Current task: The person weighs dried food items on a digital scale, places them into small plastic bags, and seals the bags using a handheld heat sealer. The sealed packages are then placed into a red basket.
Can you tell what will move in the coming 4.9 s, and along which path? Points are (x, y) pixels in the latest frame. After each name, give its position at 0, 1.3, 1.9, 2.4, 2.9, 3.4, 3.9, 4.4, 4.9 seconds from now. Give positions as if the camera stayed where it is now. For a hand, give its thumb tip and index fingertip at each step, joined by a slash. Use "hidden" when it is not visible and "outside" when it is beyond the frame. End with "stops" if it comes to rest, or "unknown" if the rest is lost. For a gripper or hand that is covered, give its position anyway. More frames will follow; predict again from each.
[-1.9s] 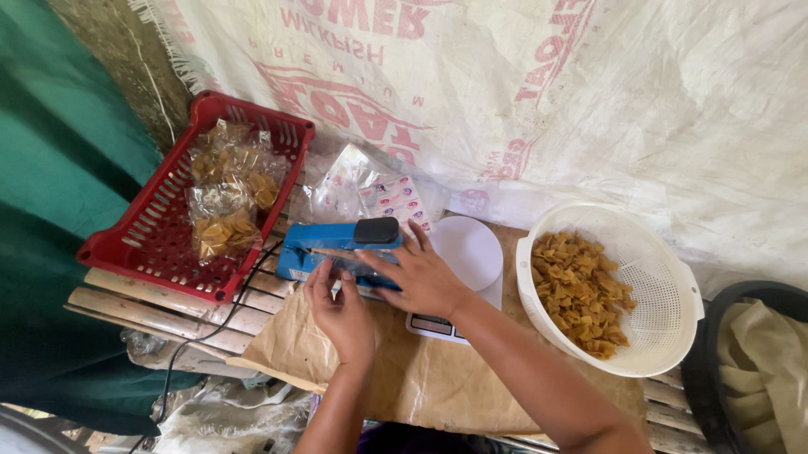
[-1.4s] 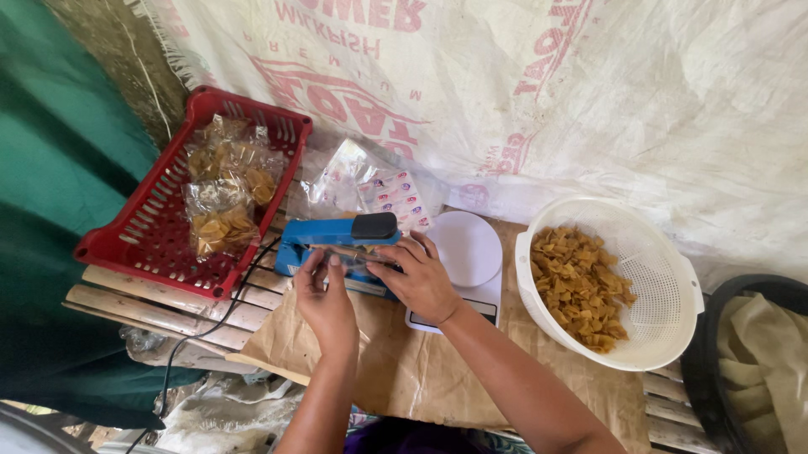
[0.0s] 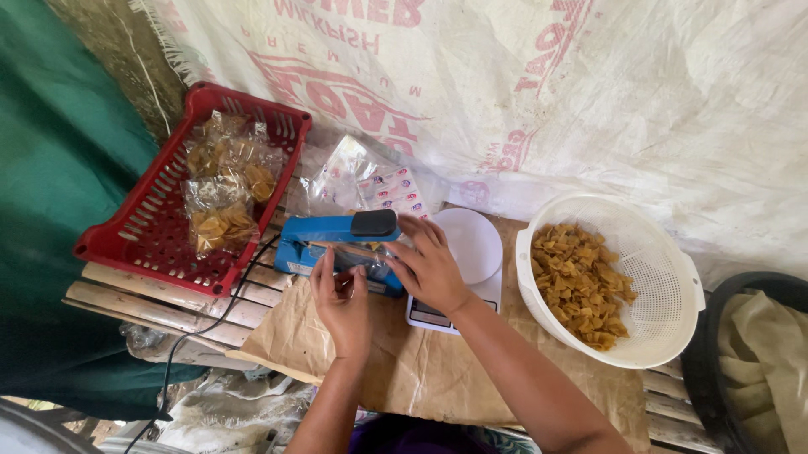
small clear bag of dried chips: (359, 253) (361, 255) (361, 225) stops
left hand: (360, 270)/(332, 247) (363, 273)/(328, 250) (364, 272)/(327, 250) (362, 273)/(326, 249) (360, 271)/(325, 252) (355, 269)/(359, 273) (381, 277)/(386, 280) (368, 270)/(372, 279) (377, 271)/(380, 277)
right hand: (388, 264)/(385, 244) (383, 243)/(374, 187) (392, 262)/(381, 242) (393, 261)/(381, 241) (393, 264)/(383, 244) (393, 262)/(386, 244) stops

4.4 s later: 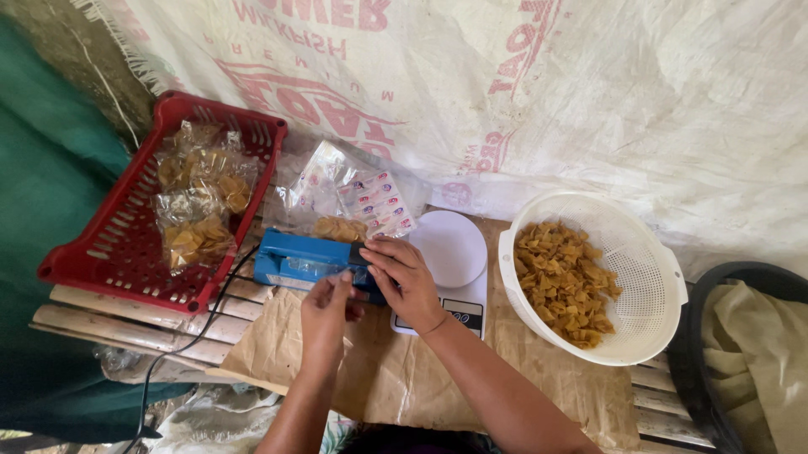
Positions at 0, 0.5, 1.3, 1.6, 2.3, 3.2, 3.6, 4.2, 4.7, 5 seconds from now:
small clear bag of dried chips: (340, 230) (339, 228) (345, 259) (343, 259) (345, 261) (351, 257) (345, 257) stops
left hand: (347, 276)/(352, 285) (357, 277)/(360, 282) (352, 271)/(361, 280) (350, 272)/(358, 280) (333, 273)/(347, 281) (329, 270)/(340, 275) (323, 271)/(332, 277) (312, 273)/(315, 270) (318, 268)/(319, 259) (325, 264)/(317, 257)
right hand: (371, 268)/(363, 252) (372, 268)/(365, 251) (373, 250)/(371, 213) (373, 282)/(365, 259) (377, 286)/(374, 279) (376, 277)/(371, 292) (374, 270)/(367, 282) (371, 267)/(366, 276) (370, 263)/(365, 273) (369, 263)/(367, 269)

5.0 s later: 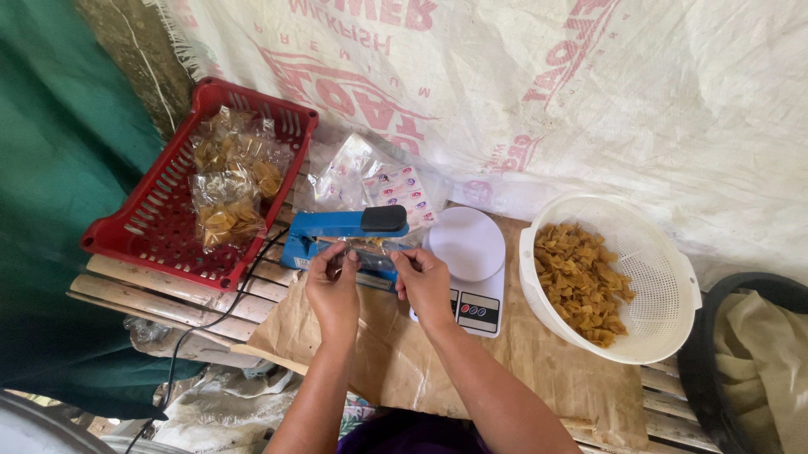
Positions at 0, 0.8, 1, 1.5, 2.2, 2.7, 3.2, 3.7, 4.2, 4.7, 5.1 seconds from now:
small clear bag of dried chips: (370, 247) (426, 255) (457, 275) (449, 283) (445, 281) (441, 278) (442, 282) (439, 284) (427, 284) (435, 268) (386, 206)
left hand: (351, 252)/(343, 245) (419, 259)/(412, 239) (427, 267)/(410, 240) (422, 256)/(439, 258) (415, 256)/(426, 249) (412, 242)/(425, 243) (416, 245)/(431, 246) (410, 245)/(426, 247) (395, 244)/(412, 249) (381, 246)/(397, 241) (344, 264)/(360, 256)
right hand: (394, 254)/(391, 260) (446, 260)/(440, 246) (481, 248)/(468, 249) (492, 254)/(477, 247) (475, 256)/(469, 255) (483, 255)/(477, 253) (471, 251)/(458, 249) (466, 257)/(457, 251) (458, 251)/(446, 249) (457, 240)/(449, 240) (401, 198)/(397, 183)

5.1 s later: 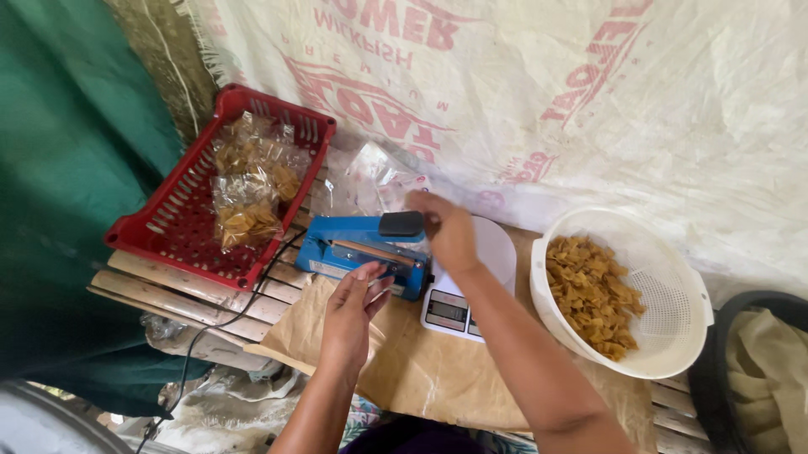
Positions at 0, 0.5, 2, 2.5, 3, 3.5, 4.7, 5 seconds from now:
small clear bag of dried chips: (404, 217) (375, 251) (372, 256) (376, 254) stops
left hand: (361, 273)/(376, 265) (362, 273)/(361, 254) (372, 266)/(344, 241) (369, 265)/(359, 247) (357, 252)/(355, 246) (362, 258)/(354, 245) (369, 262)/(355, 246) (370, 263)/(358, 245)
right hand: (419, 210)/(416, 196) (390, 273)/(373, 258) (394, 278)/(382, 244) (405, 266)/(389, 251) (410, 270)/(395, 260) (411, 275)/(397, 258) (399, 272)/(380, 249) (400, 275)/(382, 247)

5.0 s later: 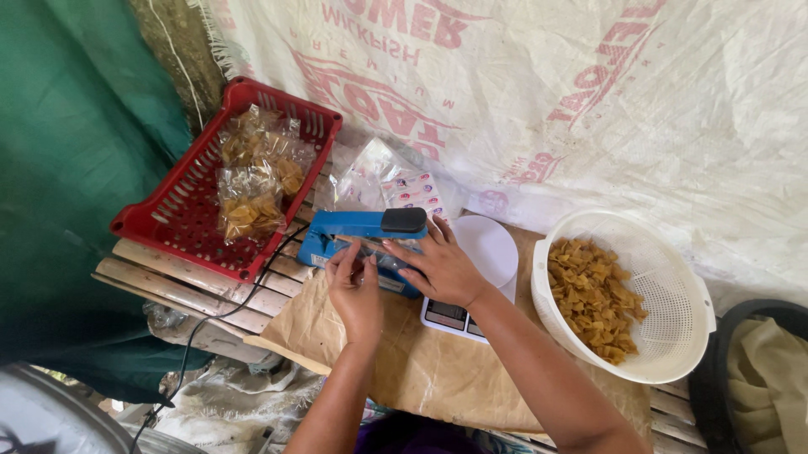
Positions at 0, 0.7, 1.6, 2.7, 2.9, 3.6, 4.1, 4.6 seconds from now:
small clear bag of dried chips: (381, 251) (382, 249) (380, 251) (380, 224) stops
left hand: (371, 260)/(361, 242) (370, 257)/(357, 242) (367, 259)/(356, 239) (367, 259)/(352, 246) (367, 260)/(352, 247) (367, 261)/(350, 247) (369, 264)/(346, 249) (392, 260)/(396, 269)
right hand: (401, 273)/(384, 245) (401, 267)/(393, 254) (410, 277)/(399, 258) (404, 257)/(400, 230) (405, 259)/(401, 234) (406, 259)/(401, 236) (406, 260)/(400, 235) (408, 252)/(403, 233)

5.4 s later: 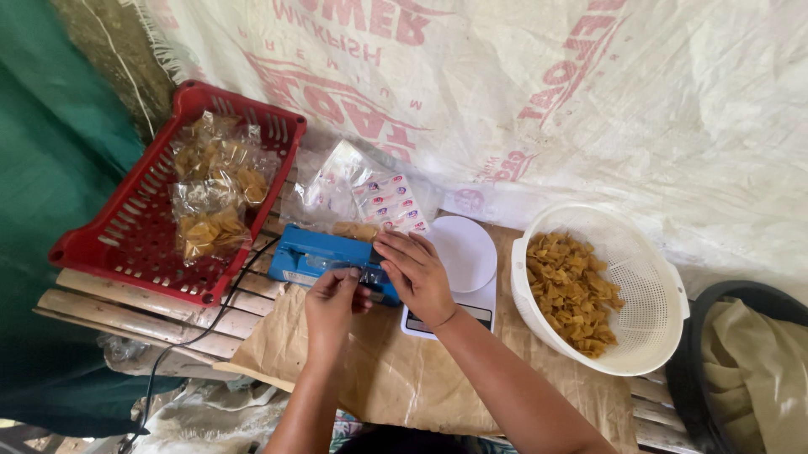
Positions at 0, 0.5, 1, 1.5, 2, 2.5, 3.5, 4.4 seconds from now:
small clear bag of dried chips: (355, 231) (356, 233) (350, 262) (371, 266) (477, 280) (471, 281) (480, 290) (455, 307)
left hand: (352, 273)/(360, 276) (347, 270)/(353, 275) (347, 270)/(352, 277) (386, 269)/(388, 280) (447, 280)/(429, 249) (448, 252)/(467, 255) (457, 251)/(475, 260) (432, 265)/(447, 270)
right hand: (383, 264)/(377, 246) (383, 265)/(377, 247) (376, 255)/(369, 234) (411, 295)/(417, 250) (500, 254)/(486, 255) (507, 254)/(495, 249) (516, 262)/(504, 258) (479, 273)/(467, 271)

